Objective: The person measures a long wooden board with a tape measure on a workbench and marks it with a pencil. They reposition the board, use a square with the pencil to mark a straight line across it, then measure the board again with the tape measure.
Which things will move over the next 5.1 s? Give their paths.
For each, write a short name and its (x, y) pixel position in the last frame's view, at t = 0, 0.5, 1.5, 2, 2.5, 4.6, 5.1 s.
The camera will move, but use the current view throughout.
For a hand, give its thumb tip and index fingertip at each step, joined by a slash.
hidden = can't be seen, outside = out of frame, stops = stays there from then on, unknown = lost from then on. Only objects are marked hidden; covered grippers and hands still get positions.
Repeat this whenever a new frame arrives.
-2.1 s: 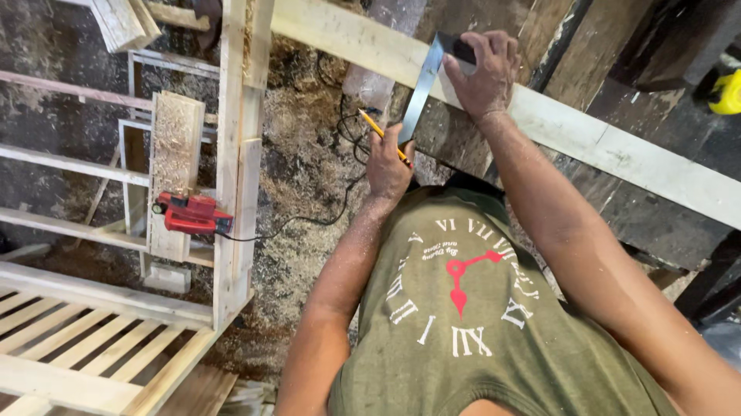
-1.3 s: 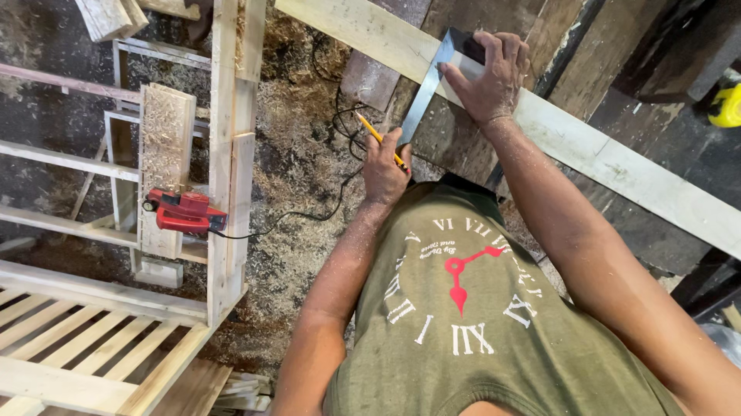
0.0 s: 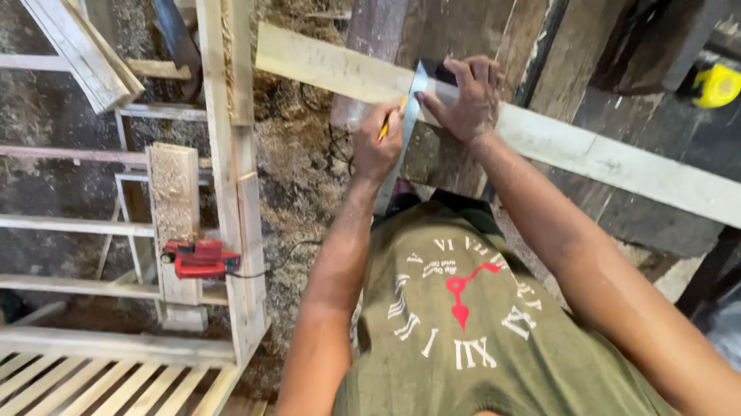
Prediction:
long pale wooden board: (546, 139) (546, 139) (546, 139) (566, 161) (571, 169) hidden (645, 267)
yellow pencil: (390, 120) (397, 100) (371, 166) (408, 112) (489, 11) (391, 219) (382, 231)
metal try square: (413, 102) (413, 108) (416, 116) (471, 83) (542, 7) (504, 11) (504, 11)
left hand: (398, 105)/(401, 98) (401, 97)/(403, 92) (403, 176)/(376, 149) (422, 127)/(421, 103) (500, 52)/(500, 27) (402, 224)/(407, 217) (395, 234)/(397, 229)
right hand: (423, 99)/(449, 67) (419, 99)/(448, 67) (429, 90)/(442, 71) (518, 132)/(547, 111) (642, 206)/(673, 213) unknown

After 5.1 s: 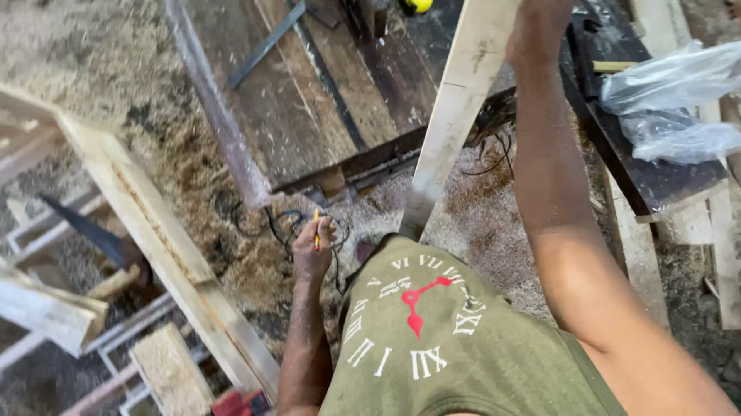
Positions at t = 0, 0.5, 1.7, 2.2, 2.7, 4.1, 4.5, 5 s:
long pale wooden board: (468, 81) (438, 131) (357, 102) (348, 109) stops
yellow pencil: (316, 229) (301, 259) (271, 183) (336, 219) (358, 128) (202, 240) (220, 216) (245, 184)
yellow tape measure: (418, 5) (418, 5) (418, 5) outside (393, 116) (481, 87) (501, 53) (447, 58)
left hand: (325, 221)/(329, 221) (347, 250)/(300, 243) (297, 180)/(272, 169) (341, 204)/(331, 209) (383, 118)/(371, 122) (204, 223)/(196, 236) (173, 242)/(172, 253) (243, 156)/(235, 170)
right hand: outside (554, 16)/outside (429, 35)/(439, 8) (406, 17)/outside (400, 127)/(384, 120) (478, 102)/(471, 105) (493, 78)/(496, 79) (442, 76)/(445, 75)

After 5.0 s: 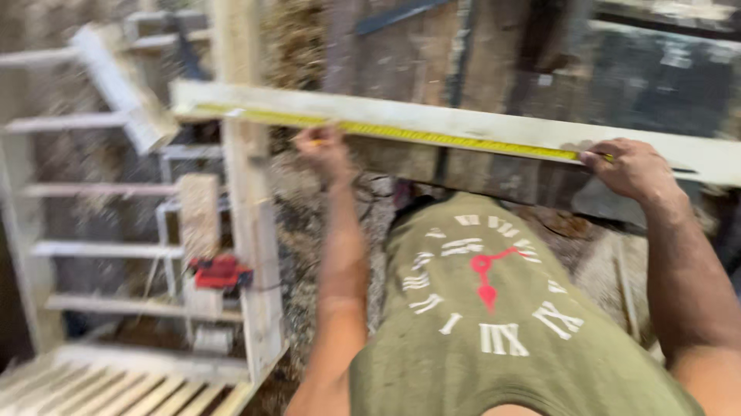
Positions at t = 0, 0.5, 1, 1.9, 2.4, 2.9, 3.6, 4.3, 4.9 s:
yellow pencil: (315, 143) (317, 129) (321, 131) (307, 138) (317, 128) (314, 134) (319, 133) (363, 141) (367, 136)
yellow tape measure: (602, 157) (550, 139) (633, 152) (731, 172) (666, 148) (735, 156) (724, 155) stops
left hand: (329, 116)/(315, 125) (339, 103)/(325, 109) (339, 114)/(324, 124) (336, 112)/(316, 121) (343, 87)/(320, 102) (332, 100)/(319, 105) (352, 109)/(328, 111) (399, 129)/(363, 115) (397, 126)/(365, 115)
right hand: (584, 158)/(591, 156) (536, 141)/(543, 134) (614, 154)/(625, 147) (691, 166)/(702, 165) unknown

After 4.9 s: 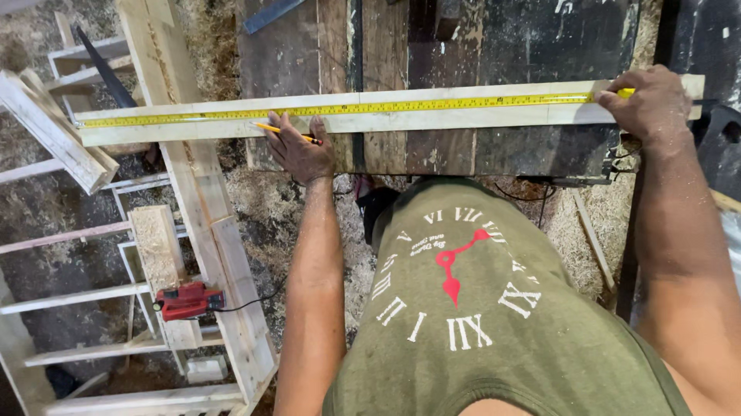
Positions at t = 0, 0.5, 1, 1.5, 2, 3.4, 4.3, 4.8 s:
left hand: (317, 118)/(282, 112) (315, 120)/(278, 110) (317, 112)/(281, 105) (317, 105)/(276, 96) (317, 106)/(276, 97) (316, 107)/(277, 97) (323, 104)/(277, 94) (340, 111)/(278, 98)
right hand: (593, 100)/(610, 90) (583, 104)/(604, 95) (588, 97)/(608, 88) (584, 82)/(596, 78) (584, 81)/(596, 80) (581, 76)/(590, 82) (583, 76)/(593, 80) (581, 77)/(595, 76)

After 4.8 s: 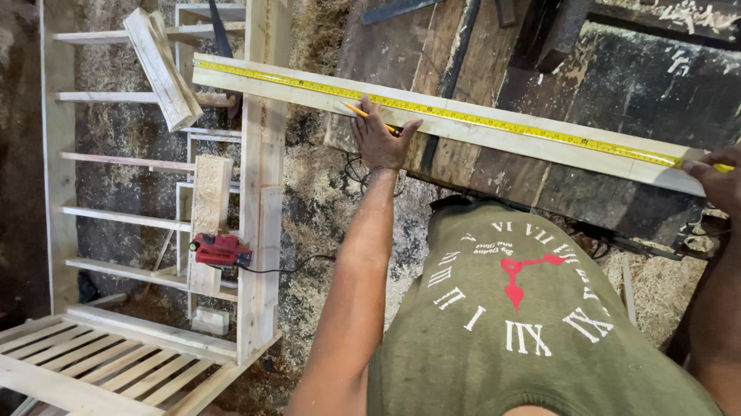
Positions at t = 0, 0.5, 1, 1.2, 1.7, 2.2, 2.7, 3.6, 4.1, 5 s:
right hand: (675, 153)/(691, 156) (676, 156)/(695, 156) (677, 159)/(693, 160) (678, 161)/(693, 159) (678, 158)/(692, 158) (684, 170)/(701, 167) (678, 173)/(704, 169) (678, 175)/(704, 170) (677, 175)/(700, 173) (676, 174)/(698, 172)

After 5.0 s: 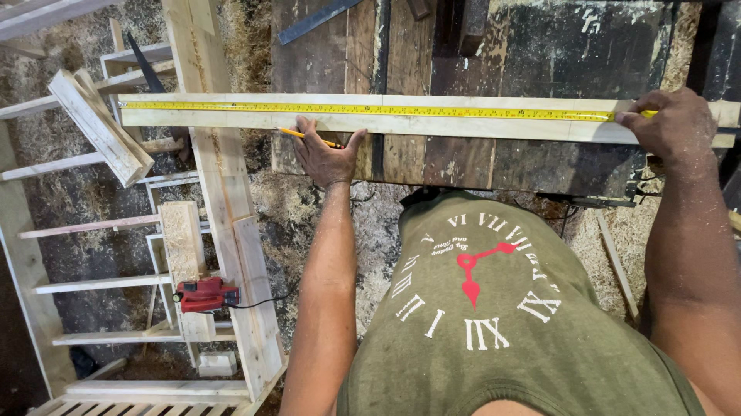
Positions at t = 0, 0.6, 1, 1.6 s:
right hand: (616, 121)/(635, 115) (617, 122)/(636, 117) (618, 121)/(639, 113) (612, 107)/(626, 103)

